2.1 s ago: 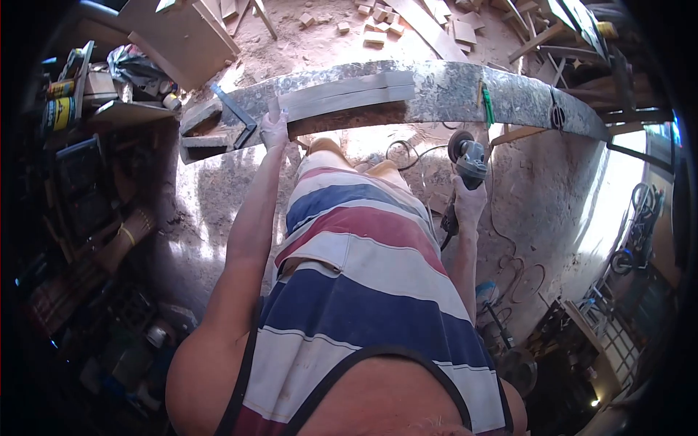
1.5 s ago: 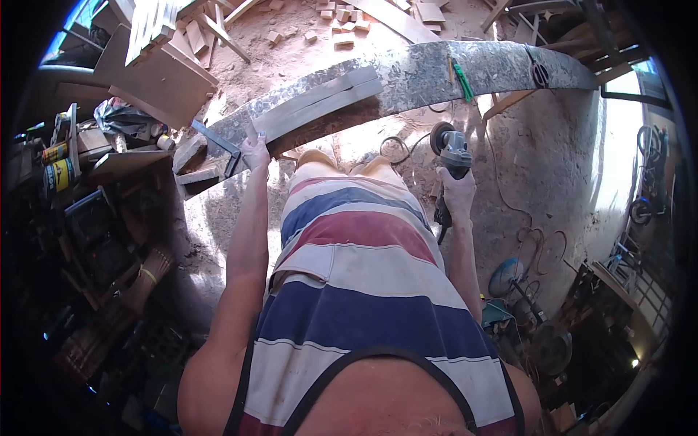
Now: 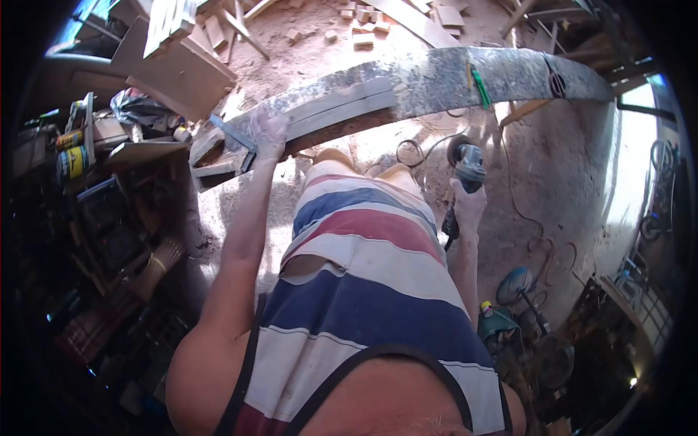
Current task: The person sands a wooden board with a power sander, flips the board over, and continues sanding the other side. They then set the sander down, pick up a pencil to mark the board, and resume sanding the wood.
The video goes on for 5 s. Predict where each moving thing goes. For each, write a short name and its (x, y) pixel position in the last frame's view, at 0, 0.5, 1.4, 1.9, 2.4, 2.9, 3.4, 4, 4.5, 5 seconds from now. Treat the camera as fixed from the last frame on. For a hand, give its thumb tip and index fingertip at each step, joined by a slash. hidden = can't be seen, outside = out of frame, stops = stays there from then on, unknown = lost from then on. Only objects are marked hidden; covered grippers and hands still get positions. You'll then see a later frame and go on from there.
grey and teal power disc sander: (468, 163) (464, 153) (453, 151) (396, 145) (320, 123) (355, 112) (325, 121) (350, 111) stops
left hand: (288, 119)/(259, 104) (257, 129)/(262, 133) (294, 144)/(275, 110) (290, 144)/(279, 113) stops
right hand: (456, 181)/(464, 179) (455, 172)/(463, 167) (446, 171)/(455, 167) (389, 165)/(409, 160) (323, 148)/(342, 132) (354, 135)/(376, 123) (331, 143)/(350, 128) (348, 135)/(372, 123) (337, 140)/(361, 131) (339, 136)/(364, 128)

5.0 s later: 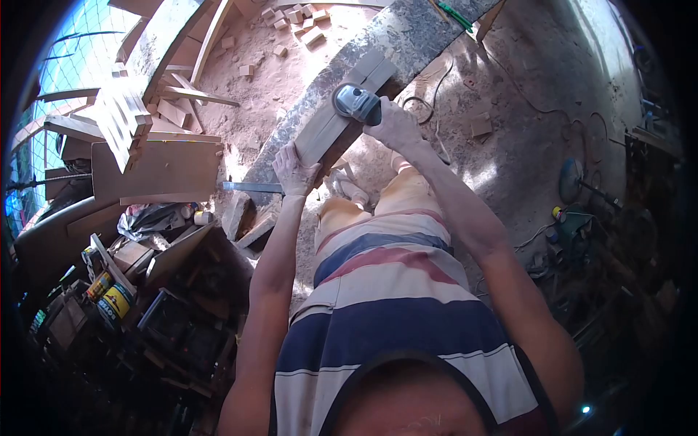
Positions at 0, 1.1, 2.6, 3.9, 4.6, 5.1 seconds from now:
grey and teal power disc sander: (357, 104) (374, 79) (375, 73) (344, 108) (339, 105) (337, 108)
curved pale wooden board: (341, 110) (331, 123) stops
right hand: (365, 129)/(382, 108) (388, 98)/(396, 76) (391, 94)/(398, 72) (358, 127)/(369, 105) (354, 123)/(364, 101) (351, 127)/(360, 104)

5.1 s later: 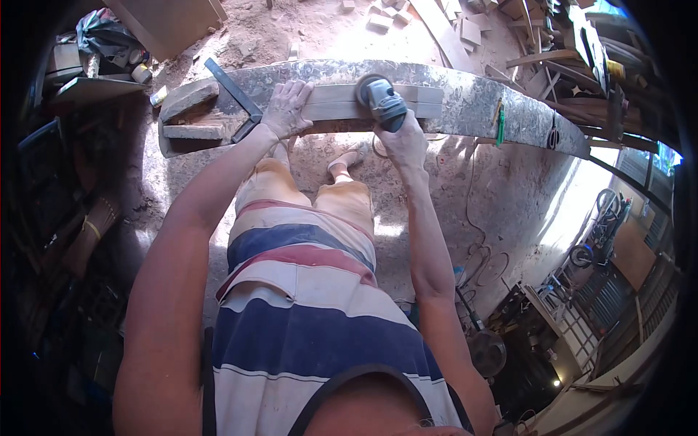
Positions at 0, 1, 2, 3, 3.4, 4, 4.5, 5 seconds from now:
grey and teal power disc sander: (382, 101) (444, 214) (483, 190) (429, 183) (396, 174) (391, 157) (351, 128) (363, 120)
curved pale wooden board: (361, 104) (377, 98) (373, 102) (369, 106) stops
left hand: (307, 123)/(312, 85) (375, 122)/(384, 79) (411, 77)/(402, 89) (299, 118)/(296, 110) (301, 119)/(296, 110) (312, 133)/(311, 84) (307, 129)/(311, 90) (310, 127)/(312, 91)
right hand: (378, 126)/(399, 117) (429, 225)/(442, 230) (474, 204)/(481, 203) (416, 203)/(432, 200) (384, 196)/(403, 193) (381, 182)/(403, 175) (350, 157)/(372, 142) (360, 146)/(382, 134)

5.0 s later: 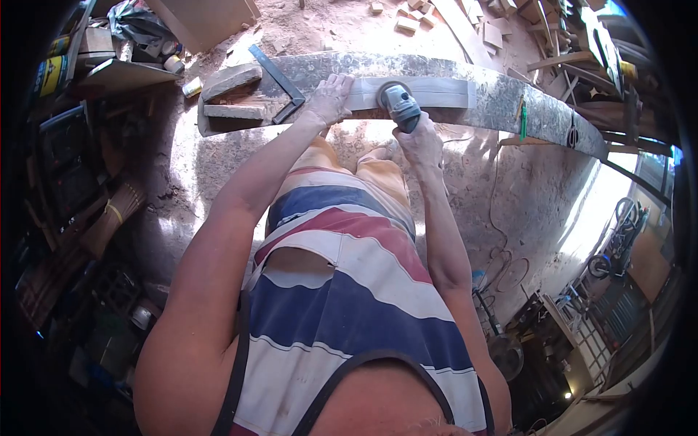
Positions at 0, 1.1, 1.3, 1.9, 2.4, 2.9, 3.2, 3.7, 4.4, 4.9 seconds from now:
grey and teal power disc sander: (400, 106) (400, 103) (420, 105) (440, 111) (416, 115) (433, 116) (412, 116) (452, 116) (419, 109) (455, 109)
right hand: (397, 129)/(417, 119) (401, 127)/(420, 116) (416, 128)/(436, 119) (428, 129)/(450, 126) (410, 139)/(429, 131) (427, 138)/(446, 131) (407, 140)/(427, 130) (439, 136)/(458, 134) (416, 133)/(436, 124) (448, 130)/(468, 126)

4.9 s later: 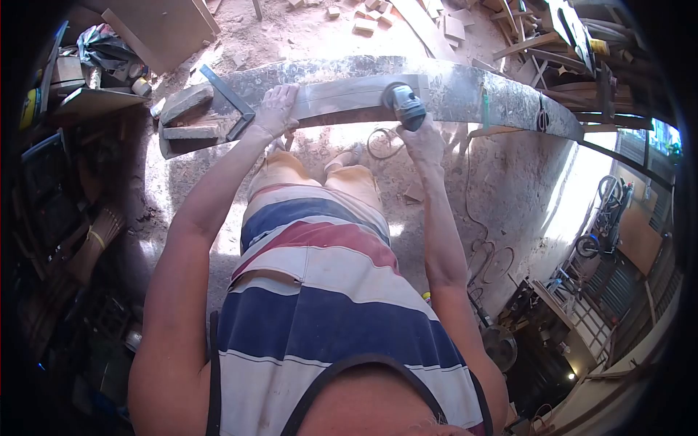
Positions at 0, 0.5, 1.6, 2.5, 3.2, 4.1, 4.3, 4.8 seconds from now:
grey and teal power disc sander: (405, 105) (376, 106) (420, 98) (392, 92) (418, 86) (372, 91) (398, 89) (395, 97)
left hand: (295, 124)/(297, 86) (337, 115)/(338, 78) (333, 116)/(336, 77) (334, 116)/(336, 81) (335, 115)/(337, 81) (335, 113)/(337, 78) (334, 113)/(336, 79) (316, 115)/(285, 75)
right hand: (399, 127)/(421, 121) (377, 131)/(397, 116) (412, 118)/(434, 112) (387, 112)/(408, 104) (411, 109)/(432, 104) (370, 113)/(392, 102) (394, 110)/(415, 104) (390, 119)/(410, 115)

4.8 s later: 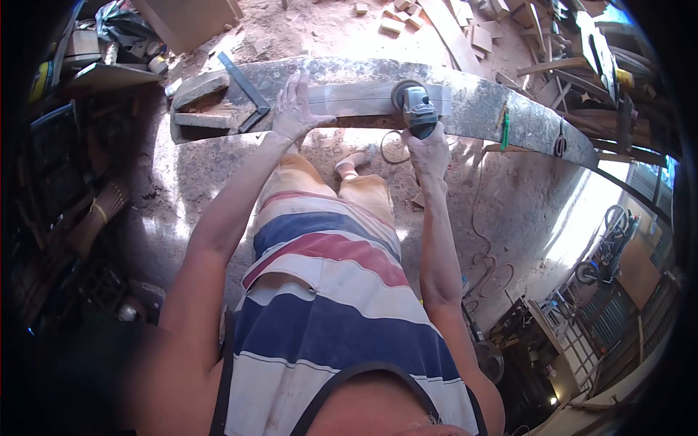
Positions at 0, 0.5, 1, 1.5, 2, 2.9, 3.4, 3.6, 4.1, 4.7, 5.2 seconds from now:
grey and teal power disc sander: (417, 108) (423, 136) (380, 106) (424, 104) (430, 116) (417, 119) (440, 111) (450, 111) (429, 106) (433, 100) (450, 111)
curved pale wooden board: (371, 101) (371, 101) (378, 98) (384, 100) (387, 101) (384, 101) (380, 99) stops
left hand: (333, 117)/(305, 72) (307, 111)/(297, 97) (340, 121)/(344, 82) (341, 120)/(344, 82) (342, 121)/(344, 82) (361, 115)/(370, 78) (369, 115)/(376, 80) stops
right hand: (409, 130)/(429, 128) (410, 156)/(431, 154) (381, 133)/(401, 120) (413, 127)/(436, 123) (421, 139)/(444, 134) (409, 143)/(431, 137) (434, 134)/(454, 128) (446, 132)/(466, 127) (425, 128)/(444, 122) (427, 122)/(447, 119) (440, 133)/(461, 131)

